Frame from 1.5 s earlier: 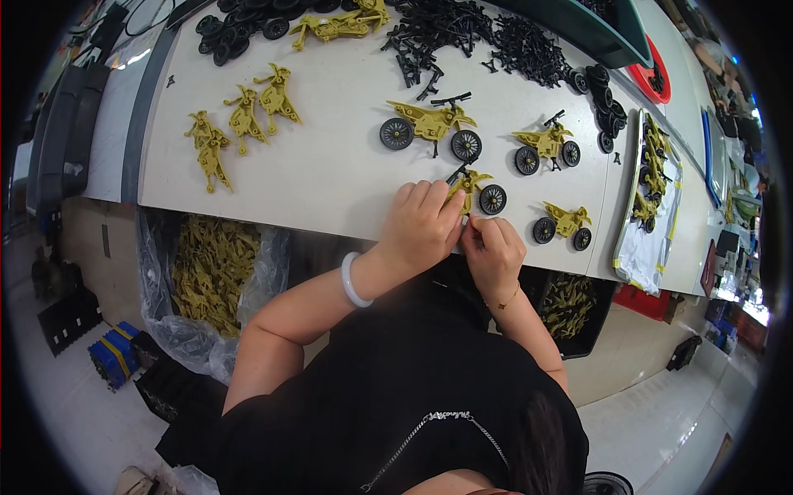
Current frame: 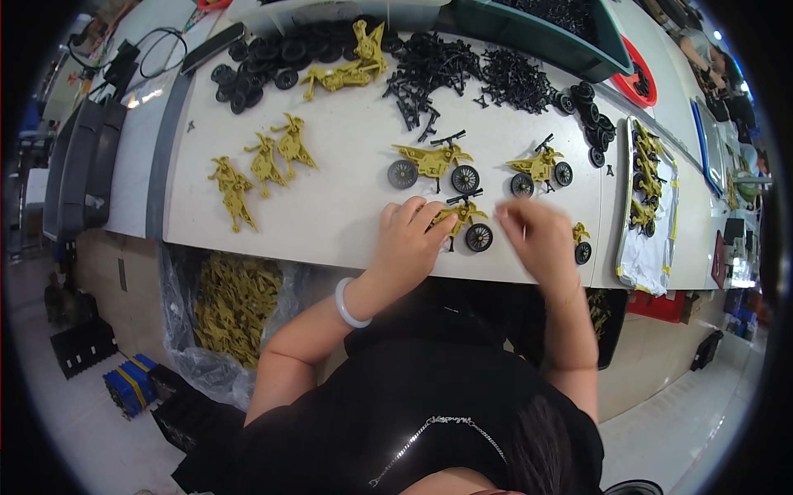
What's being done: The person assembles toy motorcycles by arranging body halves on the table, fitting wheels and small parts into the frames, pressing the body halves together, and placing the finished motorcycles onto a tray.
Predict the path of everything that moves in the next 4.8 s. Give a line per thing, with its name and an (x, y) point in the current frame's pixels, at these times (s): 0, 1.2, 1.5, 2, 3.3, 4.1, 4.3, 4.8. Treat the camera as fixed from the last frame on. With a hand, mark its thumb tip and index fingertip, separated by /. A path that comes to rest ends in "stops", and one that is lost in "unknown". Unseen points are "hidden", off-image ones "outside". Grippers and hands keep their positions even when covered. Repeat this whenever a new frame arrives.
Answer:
yellow toy motorcycle: (579, 235) (569, 246) (564, 236) (561, 233) (546, 232) (547, 232) (549, 231) (573, 223)
black toy handlebar: hidden (558, 222) (552, 217) (553, 216) (541, 209) (546, 209) (547, 208) (575, 202)
left hand: (441, 238)/(454, 221) (543, 261)/(550, 250) (539, 252)/(544, 242) (539, 253)/(540, 243) (531, 253)/(539, 246) (539, 253)/(540, 248) (542, 250)/(541, 247) (554, 243)/(564, 232)
right hand: (492, 216)/(496, 207) (565, 225)/(560, 220) (559, 221)/(554, 219) (570, 203)/(565, 193) (549, 258)/(551, 253) (542, 258)/(548, 264) (541, 255)/(549, 258) (570, 265)/(581, 254)

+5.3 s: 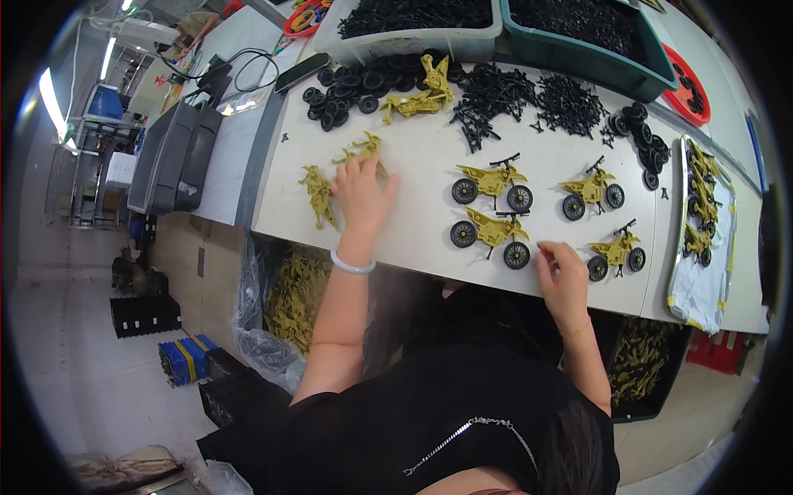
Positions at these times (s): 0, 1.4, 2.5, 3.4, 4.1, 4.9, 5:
yellow toy motorcycle: (493, 231) (504, 242) (505, 247) (507, 251) (510, 269) stops
yellow motorcycle body half: (370, 151) (403, 210) (506, 243) (508, 248) (511, 266) stops
left hand: (388, 180)/(380, 162) (403, 227)/(389, 201) (492, 263)/(504, 232) (500, 259)/(500, 211) (509, 278)/(514, 246) (514, 286)/(520, 265) (514, 287)/(517, 260)
right hand: (542, 259)/(544, 246) (540, 248)/(537, 242) (531, 248)/(532, 246) (531, 243)/(531, 237) (526, 295)/(532, 281) (525, 299)/(532, 289) (529, 299)/(541, 286)

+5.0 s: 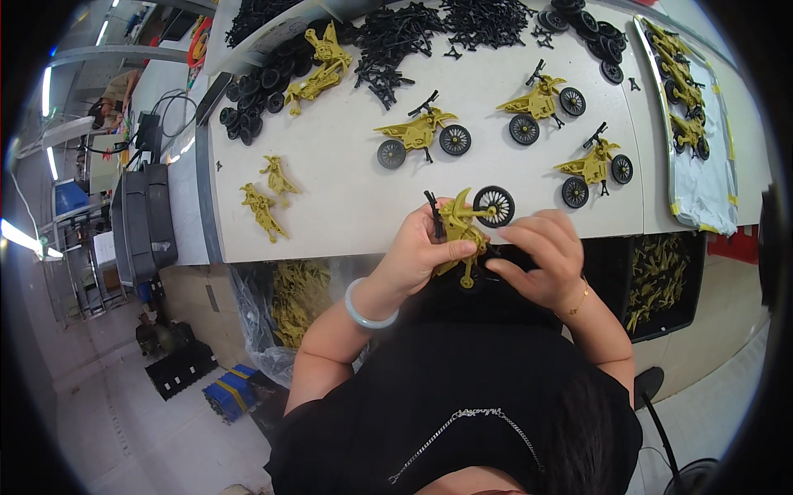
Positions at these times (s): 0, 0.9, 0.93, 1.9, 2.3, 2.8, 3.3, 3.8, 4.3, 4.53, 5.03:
yellow toy motorcycle: (461, 230) (467, 235) (467, 235) (470, 242) (477, 243) (475, 245) (493, 241) (522, 241) (691, 179) stops
yellow motorcycle body half: (460, 228) (466, 231) (465, 232) (469, 238) (476, 239) (474, 241) (491, 246) (521, 245) (691, 178) stops
left hand: (474, 244)/(473, 211) (481, 251)/(477, 217) (481, 254)/(477, 219) (480, 258)/(487, 231) (494, 263)/(495, 227) (493, 267)/(496, 228) (493, 266)/(480, 217) (487, 262)/(492, 233) (483, 265)/(492, 243) (486, 268)/(496, 247) unknown
right hand: (496, 254)/(503, 237) (503, 269)/(512, 256) (504, 269)/(511, 256) (508, 271)/(508, 253) (505, 264)/(510, 257) (509, 267)/(507, 263) (512, 242)/(512, 220) (547, 246)/(549, 225) (707, 171)/(699, 174) (707, 151)/(707, 158) (696, 144)/(696, 136)

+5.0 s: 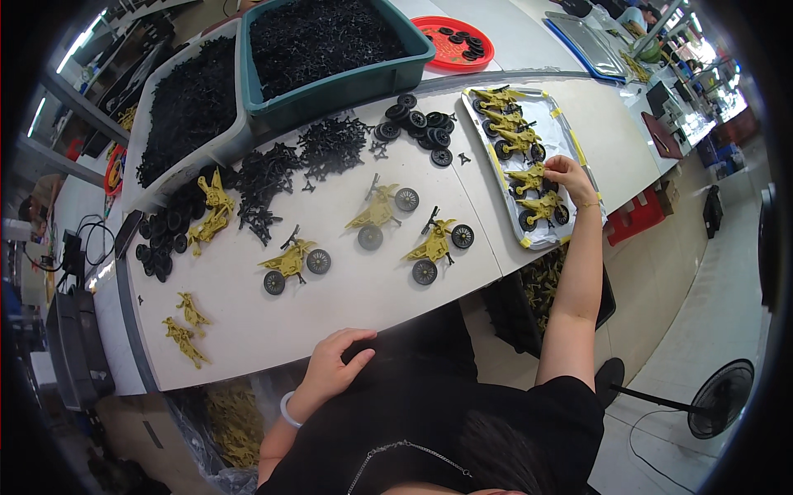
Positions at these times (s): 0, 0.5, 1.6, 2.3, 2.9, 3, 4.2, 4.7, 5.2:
yellow toy motorcycle: (541, 208) (541, 208) (530, 184) (529, 188) stops
yellow motorcycle body half: (541, 207) (541, 207) (530, 183) (529, 187) stops
yellow toy motorcycle: (530, 181) (526, 164) (523, 162) (523, 162) (523, 162) (523, 162) (525, 159) (522, 152) (522, 159)
right hand: (543, 173)/(543, 166) (543, 160)/(546, 153) (541, 178)/(554, 177) (517, 124)/(526, 132) (519, 116)/(523, 115) (524, 114)/(534, 116) (538, 162)/(541, 150) (539, 156)/(543, 147) (542, 195)/(546, 183)

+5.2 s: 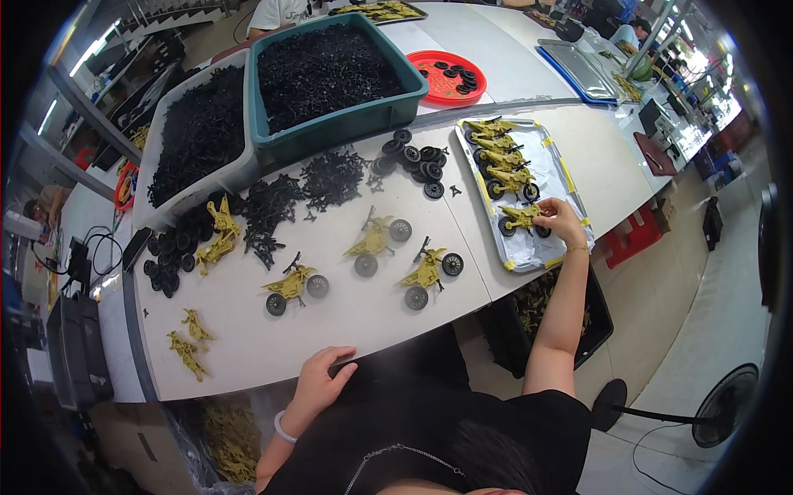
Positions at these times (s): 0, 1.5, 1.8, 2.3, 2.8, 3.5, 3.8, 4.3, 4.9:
yellow toy motorcycle: (291, 286) (291, 286) (291, 286) (294, 291) (306, 316) (310, 316) (312, 314) (306, 329) (309, 335)
yellow motorcycle body half: (196, 328) (203, 314) (245, 337) (255, 347) (304, 311) (309, 312) (311, 310) (303, 326) (306, 331)
left hand: (352, 367)/(352, 353) (220, 330)/(205, 313) (250, 348)/(235, 330) (269, 358)/(253, 341) (312, 334)/(299, 306) (315, 332)/(306, 308) (316, 328)/(302, 309) (318, 335)/(304, 309) (319, 342)/(309, 306)
right hand: (534, 223)/(538, 211) (469, 265)/(468, 253) (377, 291)/(366, 278) (319, 272)/(316, 266) (346, 314)/(346, 306) (331, 337)/(335, 335) (334, 336)/(339, 337) (340, 337)/(337, 334) (348, 346)/(329, 333)

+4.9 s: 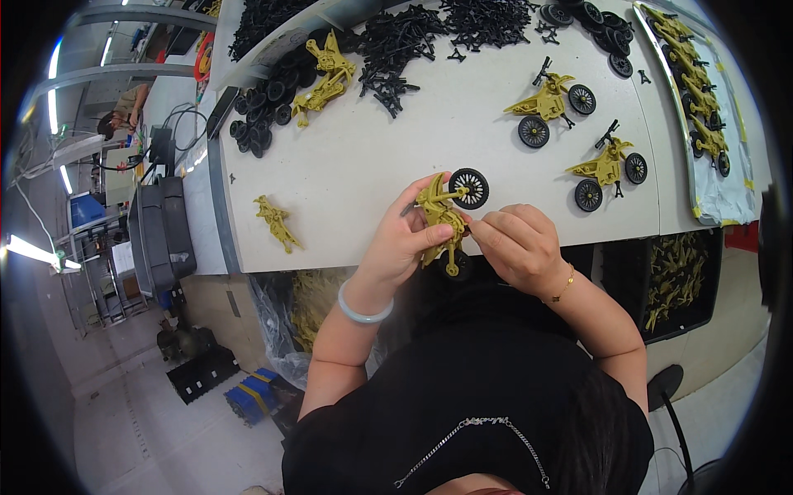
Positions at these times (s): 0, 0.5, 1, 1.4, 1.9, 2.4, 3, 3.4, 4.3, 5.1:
yellow toy motorcycle: (442, 218) (445, 222) (458, 231) (475, 244) (489, 229) (480, 232) (463, 246) (473, 235) stops
yellow motorcycle body half: (441, 214) (444, 219) (456, 228) (474, 244) (488, 230) (479, 232) (462, 243) (472, 233) (478, 234) (477, 229)
left hand: (453, 228)/(444, 174) (457, 238)/(447, 172) (469, 250)/(456, 178) (480, 270)/(470, 176) (477, 251)/(478, 206) (496, 258)/(502, 231) (473, 270)/(481, 236) (482, 254)/(491, 231) (486, 245)/(497, 221) (491, 247)/(494, 223)
right hand: (488, 240)/(470, 219) (488, 243)/(476, 227) (500, 229)/(507, 203) (487, 232)/(499, 237) (501, 211)/(512, 212) (487, 227)/(501, 212) (505, 283)/(502, 269) (509, 262)/(504, 244) (515, 253)/(509, 241) (507, 257)/(520, 236)

